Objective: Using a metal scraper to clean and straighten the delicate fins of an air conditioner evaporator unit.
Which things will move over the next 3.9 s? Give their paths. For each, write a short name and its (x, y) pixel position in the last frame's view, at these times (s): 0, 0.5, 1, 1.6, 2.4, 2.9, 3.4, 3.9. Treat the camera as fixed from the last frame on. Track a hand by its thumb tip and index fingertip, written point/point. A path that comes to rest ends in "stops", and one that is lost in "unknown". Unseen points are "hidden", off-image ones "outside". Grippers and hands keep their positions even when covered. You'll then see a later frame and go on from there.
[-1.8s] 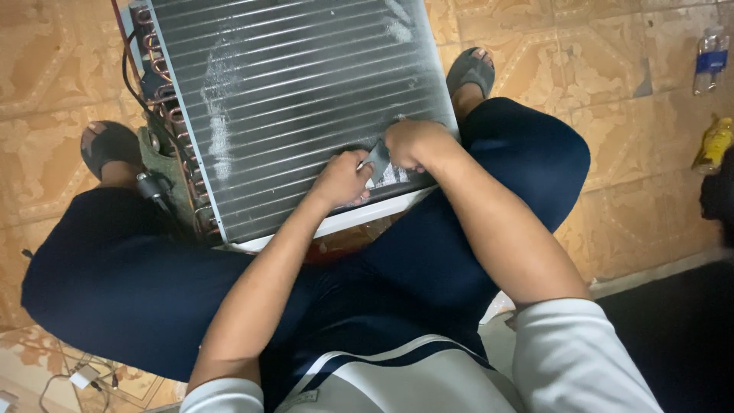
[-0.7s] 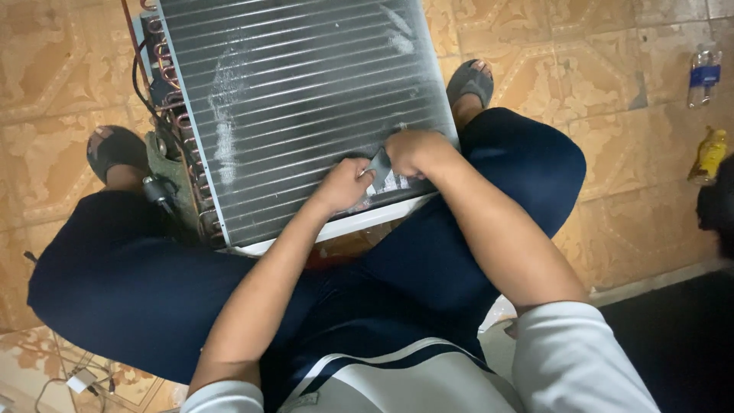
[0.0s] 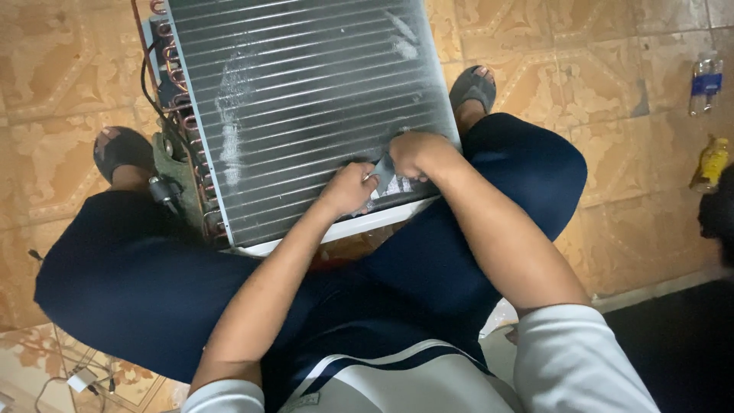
flat metal scraper: (382, 176) (382, 176) (372, 163) stops
left hand: (374, 181)/(376, 179) (381, 180)/(380, 186) (370, 166)/(368, 165) stops
right hand: (408, 168)/(416, 177) (407, 166)/(419, 179) (401, 150)/(407, 159) (400, 155)/(406, 167) (401, 157)/(409, 169) (386, 162)/(402, 169) stops

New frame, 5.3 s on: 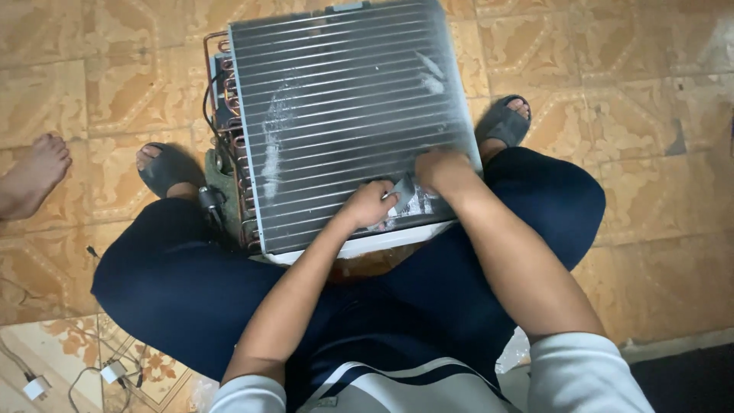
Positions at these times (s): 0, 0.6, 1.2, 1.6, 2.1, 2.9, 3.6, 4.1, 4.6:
flat metal scraper: (400, 195) (402, 200) (404, 201) (405, 200) (404, 199) (411, 206) (403, 203) stops
left hand: (400, 201)/(397, 203) (398, 203)/(397, 206) (400, 206)/(399, 204) (399, 203)/(400, 201) (401, 204)/(400, 205) (410, 207)/(409, 213) (400, 205)/(402, 204) (400, 206)/(400, 211) (399, 201)/(398, 211)
right hand: (433, 173)/(433, 181) (430, 191)/(431, 197) (429, 193)/(433, 199) (431, 194)/(434, 197) (432, 192)/(434, 197) (436, 194)/(440, 199) (437, 190)/(442, 199) (433, 192)/(434, 196) (435, 195)/(433, 198)

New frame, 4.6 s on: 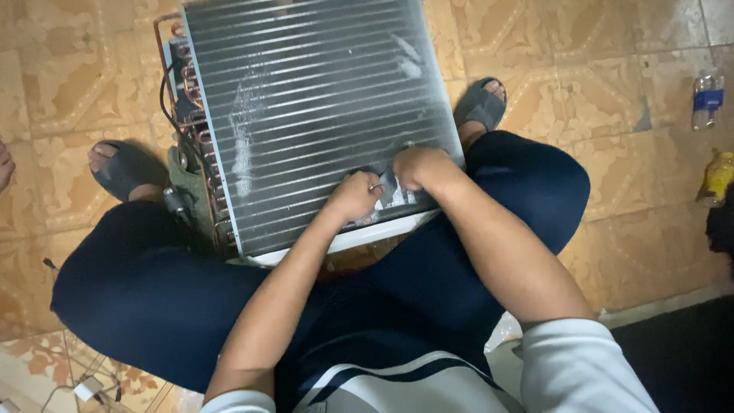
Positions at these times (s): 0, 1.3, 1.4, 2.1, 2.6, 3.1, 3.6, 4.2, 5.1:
right hand: (416, 183)/(415, 185) (417, 185)/(417, 188) (418, 185)/(419, 189) (398, 181)/(410, 192) (410, 176)/(417, 185) (413, 178)/(415, 184) (414, 180)/(417, 184) (409, 181)/(420, 190) (415, 184)/(424, 191)

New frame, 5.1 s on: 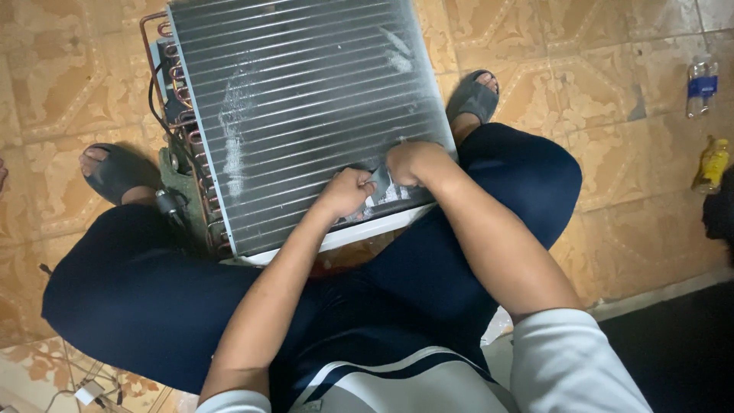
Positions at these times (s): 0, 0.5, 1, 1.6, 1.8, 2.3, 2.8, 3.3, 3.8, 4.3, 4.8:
flat metal scraper: (377, 187) (381, 191) (379, 191) (379, 192) (375, 197) (366, 181) (373, 195) (374, 195) (370, 200) (373, 191) (374, 198)
left hand: (370, 188)/(372, 196) (377, 194)/(379, 199) (376, 195)/(376, 195) (373, 192)/(376, 193) (379, 189)/(383, 191) (369, 176)/(370, 172) (372, 192)/(375, 194) (373, 195)/(377, 194) (377, 192)/(383, 192) (370, 194)/(372, 200) (370, 197)/(376, 199)
right hand: (407, 177)/(417, 184) (407, 179)/(411, 184) (407, 180)/(411, 185) (406, 180)/(410, 187) (405, 184)/(412, 191) (405, 172)/(412, 181) (406, 179)/(413, 189) (406, 181)/(412, 190) (395, 182)/(404, 195) (410, 182)/(417, 189) (408, 187)/(416, 197)

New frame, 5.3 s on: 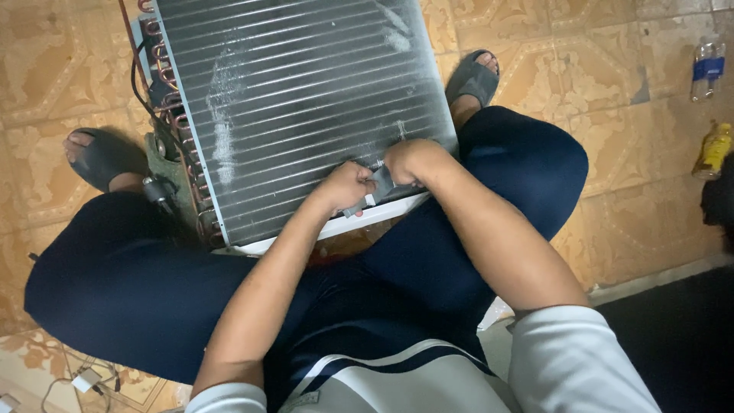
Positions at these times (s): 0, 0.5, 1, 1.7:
flat metal scraper: (374, 189) (373, 192) (372, 194) (362, 177)
left hand: (371, 189)/(377, 191) (379, 188)/(380, 186) (381, 186)/(385, 182) (355, 181)/(357, 181)
right hand: (407, 175)/(415, 186) (404, 179)/(414, 190) (399, 172)/(411, 184) (401, 165)/(406, 164)

